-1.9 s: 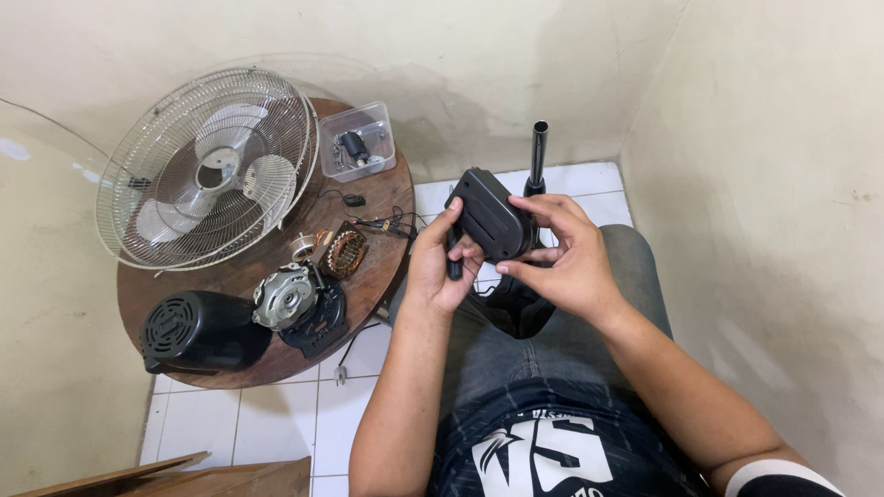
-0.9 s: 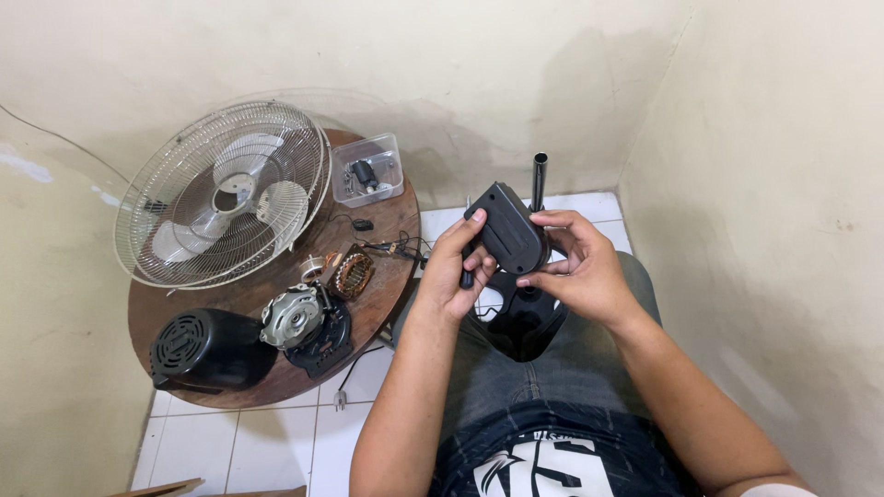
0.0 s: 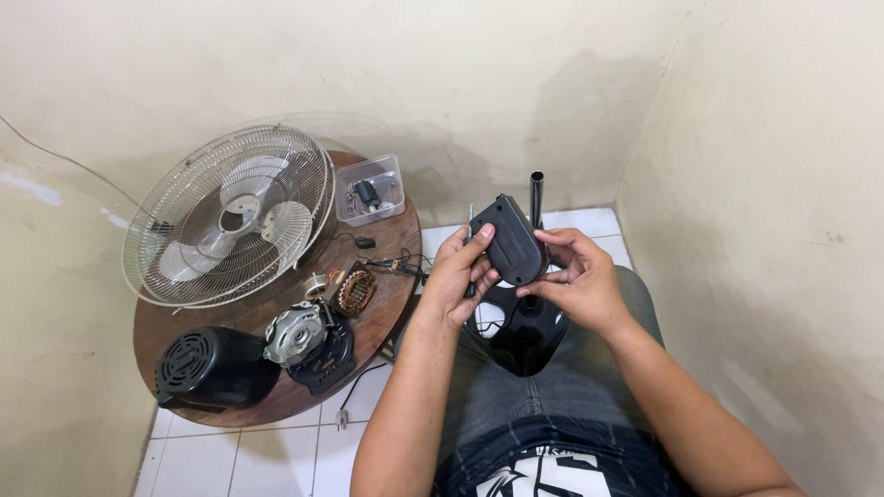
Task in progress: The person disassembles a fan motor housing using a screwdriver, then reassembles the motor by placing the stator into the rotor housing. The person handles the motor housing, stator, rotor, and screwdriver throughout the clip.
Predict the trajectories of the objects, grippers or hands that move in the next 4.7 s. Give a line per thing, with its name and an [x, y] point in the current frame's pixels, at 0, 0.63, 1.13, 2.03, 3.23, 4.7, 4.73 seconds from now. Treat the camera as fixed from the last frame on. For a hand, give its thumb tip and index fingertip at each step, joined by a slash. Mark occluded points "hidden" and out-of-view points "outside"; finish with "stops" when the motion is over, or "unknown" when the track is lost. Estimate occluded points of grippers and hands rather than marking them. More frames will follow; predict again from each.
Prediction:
black plastic switch box with wires: [508, 240] [531, 260] [530, 262] [525, 241] [531, 243] [504, 220] [504, 220]
black-handled screwdriver: [468, 286] [487, 243] [490, 246] [482, 222] [478, 225] [468, 236] [468, 236]
left hand: [486, 226]/[492, 227] [524, 252]/[522, 230] [527, 261]/[525, 230] [519, 227]/[514, 202] [523, 234]/[510, 211] [508, 257]/[482, 188] [507, 258]/[482, 188]
right hand: [526, 282]/[533, 234] [538, 260]/[543, 224] [538, 270]/[545, 237] [535, 246]/[540, 211] [545, 235]/[540, 214] [517, 244]/[527, 212] [516, 245]/[527, 212]

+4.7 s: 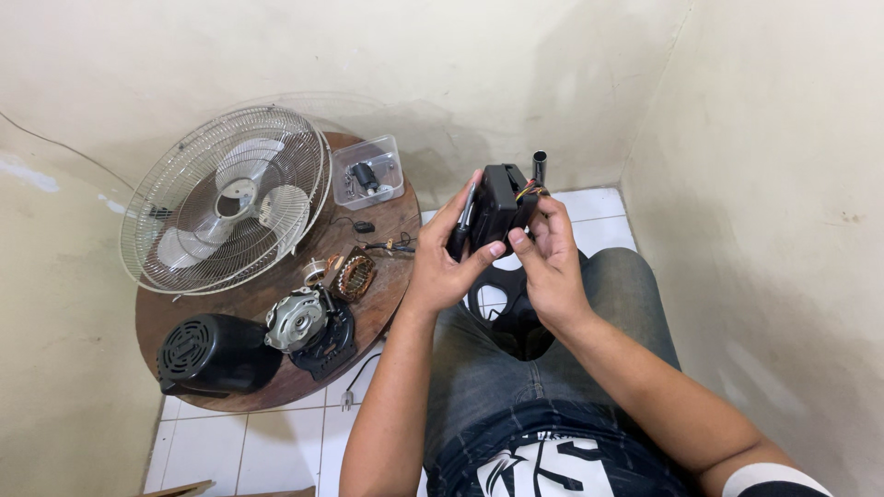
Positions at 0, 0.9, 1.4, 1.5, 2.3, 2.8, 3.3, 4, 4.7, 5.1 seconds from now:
black plastic switch box with wires: [500, 207] [495, 207] [495, 206] [496, 205] [499, 202] [502, 201] [516, 199] [501, 210] [494, 233] [484, 239]
black-handled screwdriver: [463, 224] [456, 227] [454, 230] [455, 229] [462, 226] [466, 229] [484, 234] [465, 233] [457, 242] [441, 249]
left hand: [503, 246]/[476, 174] [492, 249]/[471, 178] [501, 253]/[472, 175] [501, 252]/[472, 176] [501, 252]/[479, 174] [499, 248]/[481, 178] [523, 237]/[486, 175] [513, 242]/[479, 179] [501, 268]/[484, 205] [487, 278]/[471, 212]
right hand: [513, 232]/[524, 198] [506, 242]/[525, 208] [508, 240]/[528, 210] [507, 239]/[526, 213] [509, 241]/[513, 217] [509, 245]/[517, 208] [514, 228]/[524, 192] [546, 226]/[527, 207] [524, 244]/[515, 214] [510, 257]/[508, 235]

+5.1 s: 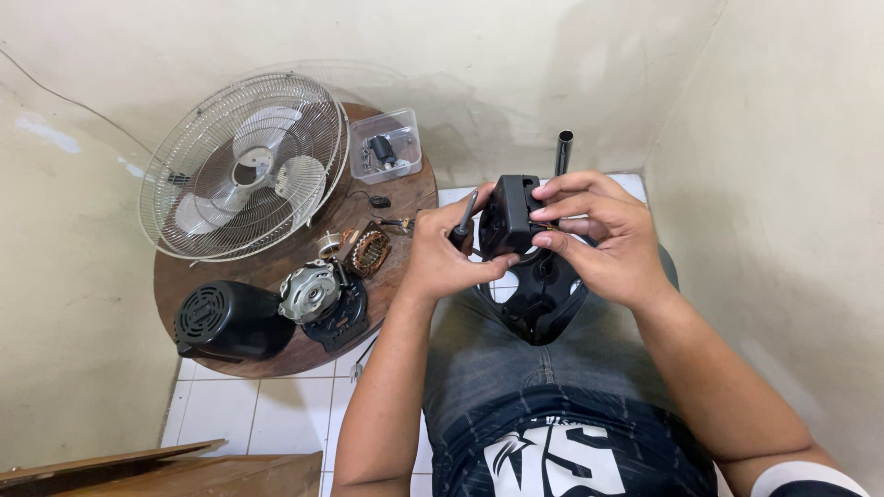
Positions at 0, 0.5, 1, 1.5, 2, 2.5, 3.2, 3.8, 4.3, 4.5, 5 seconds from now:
black plastic switch box with wires: [510, 217] [511, 226] [521, 226] [525, 238] [526, 263] [523, 262] [524, 258] [528, 260] [531, 261] [532, 261] [542, 257]
black-handled screwdriver: [463, 225] [465, 235] [471, 234] [475, 240] [470, 249] [464, 252] [468, 245] [474, 251] [480, 249] [480, 250] [494, 249]
left hand: [509, 258]/[496, 188] [505, 264]/[499, 189] [515, 276]/[503, 192] [519, 282]/[518, 194] [515, 296]/[521, 220] [501, 288]/[516, 217] [509, 285]/[518, 214] [503, 289]/[524, 214] [509, 285]/[528, 210] [507, 281]/[530, 209] [509, 284]/[537, 201]
right hand: [537, 237]/[537, 213] [528, 265]/[537, 225] [532, 268]/[547, 178] [533, 282]/[548, 198] [535, 304]/[555, 228] [528, 302]/[549, 230] [532, 305]/[558, 228] [534, 301]/[558, 228] [532, 300]/[554, 235] [528, 302]/[552, 234] [536, 301]/[569, 216]

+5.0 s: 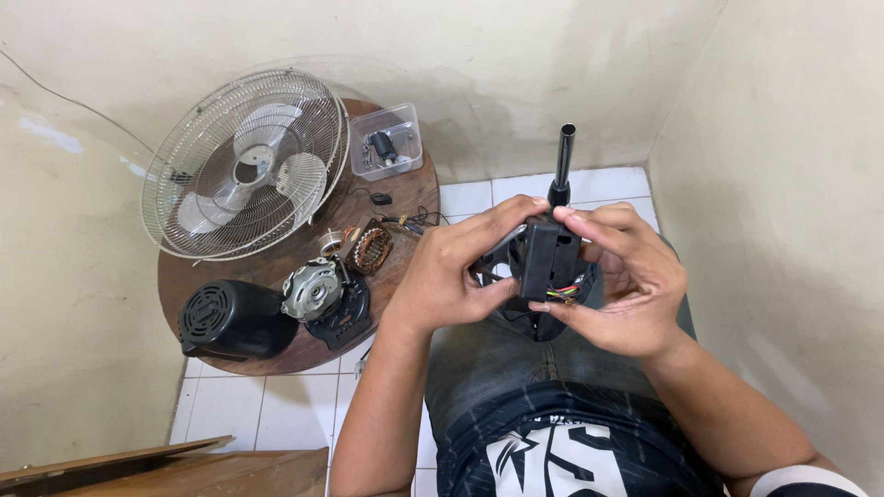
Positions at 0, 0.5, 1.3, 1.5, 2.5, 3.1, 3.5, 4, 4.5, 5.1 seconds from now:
black plastic switch box with wires: [544, 257] [549, 220] [557, 202] [558, 201] [558, 241] [547, 256] [545, 264] [533, 264] [526, 228] [513, 211]
black-handled screwdriver: [495, 248] [515, 232] [525, 236] [521, 235] [489, 236] [488, 248] [484, 257] [472, 245] [448, 205] [471, 222]
left hand: [511, 283]/[538, 199] [554, 257]/[527, 173] [554, 230]/[511, 164] [564, 238]/[517, 166] [551, 251]/[530, 209] [535, 258]/[528, 213] [532, 273]/[520, 225] [511, 260]/[511, 223] [496, 199]/[483, 189] [538, 247]/[497, 164]
right hand: [538, 301]/[572, 215] [569, 254]/[591, 175] [558, 228]/[575, 168] [567, 228]/[581, 174] [575, 264]/[563, 207] [567, 294]/[576, 200] [574, 310]/[590, 243] [585, 293]/[575, 211] [557, 229]/[561, 187] [554, 222]/[561, 185]

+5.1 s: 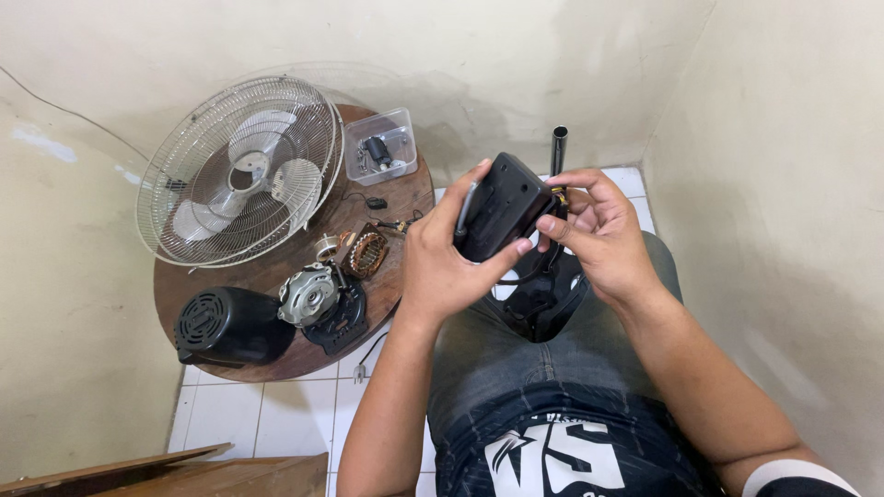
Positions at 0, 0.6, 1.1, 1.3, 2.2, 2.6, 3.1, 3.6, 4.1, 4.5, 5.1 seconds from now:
black plastic switch box with wires: [503, 210] [496, 212] [492, 225] [488, 228] [491, 235] [492, 232] [493, 229] [503, 225] [503, 226] [506, 218] [504, 215]
black-handled screwdriver: [461, 221] [443, 226] [438, 238] [432, 238] [438, 240] [438, 237] [448, 234] [470, 225] [477, 237] [486, 230] [488, 230]
left hand: [527, 245]/[485, 164] [506, 251]/[466, 183] [495, 266]/[464, 195] [492, 270]/[462, 200] [494, 276]/[476, 211] [494, 273]/[476, 210] [501, 271]/[483, 199] [506, 266]/[492, 175] [504, 265]/[491, 183] [513, 260]/[493, 172] [502, 259]/[482, 166]
right hand: [543, 220]/[550, 184] [545, 209]/[556, 174] [550, 199]/[524, 186] [538, 213]/[515, 208] [540, 234]/[503, 218] [550, 221]/[506, 217] [528, 226]/[505, 207] [530, 232]/[510, 178] [530, 224]/[502, 175] [554, 215]/[523, 154] [547, 201]/[518, 183]

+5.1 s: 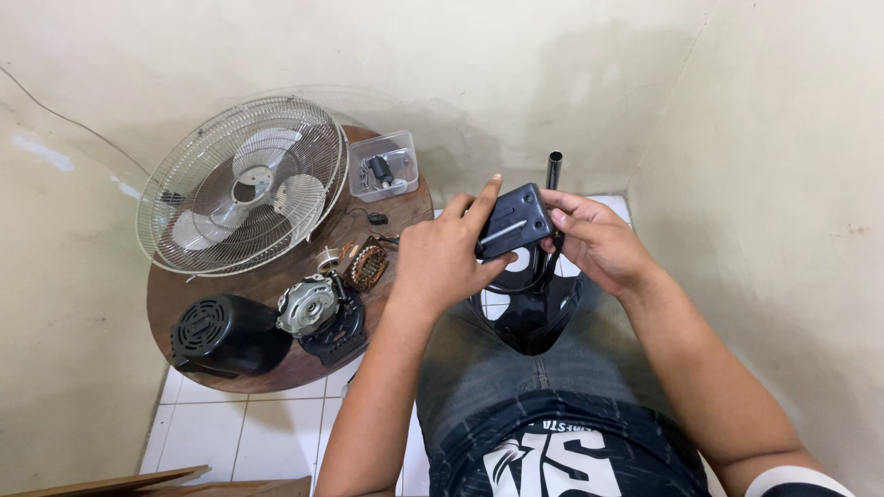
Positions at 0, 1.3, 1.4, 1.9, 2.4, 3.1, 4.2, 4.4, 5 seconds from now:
black plastic switch box with wires: [512, 222] [502, 242] [504, 242] [504, 238] [505, 228] [506, 236] [507, 233] stops
black-handled screwdriver: [499, 235] [474, 259] [475, 260] [481, 253] [482, 247] [477, 250] [470, 233] [470, 232] [477, 229]
left hand: [511, 263]/[496, 175] [496, 271]/[489, 207] [496, 271]/[491, 206] [497, 275]/[496, 194] [504, 258]/[487, 187] [498, 267]/[493, 192] [501, 272]/[511, 196] [496, 270]/[509, 197] [500, 258]/[508, 179]
right hand: [553, 211]/[525, 195] [554, 259]/[560, 247] [551, 254]/[555, 239] [552, 249]/[527, 226] [531, 263]/[522, 214] [534, 283]/[528, 194] [510, 275]/[526, 198] [507, 275]/[523, 202] [516, 270]/[530, 193]

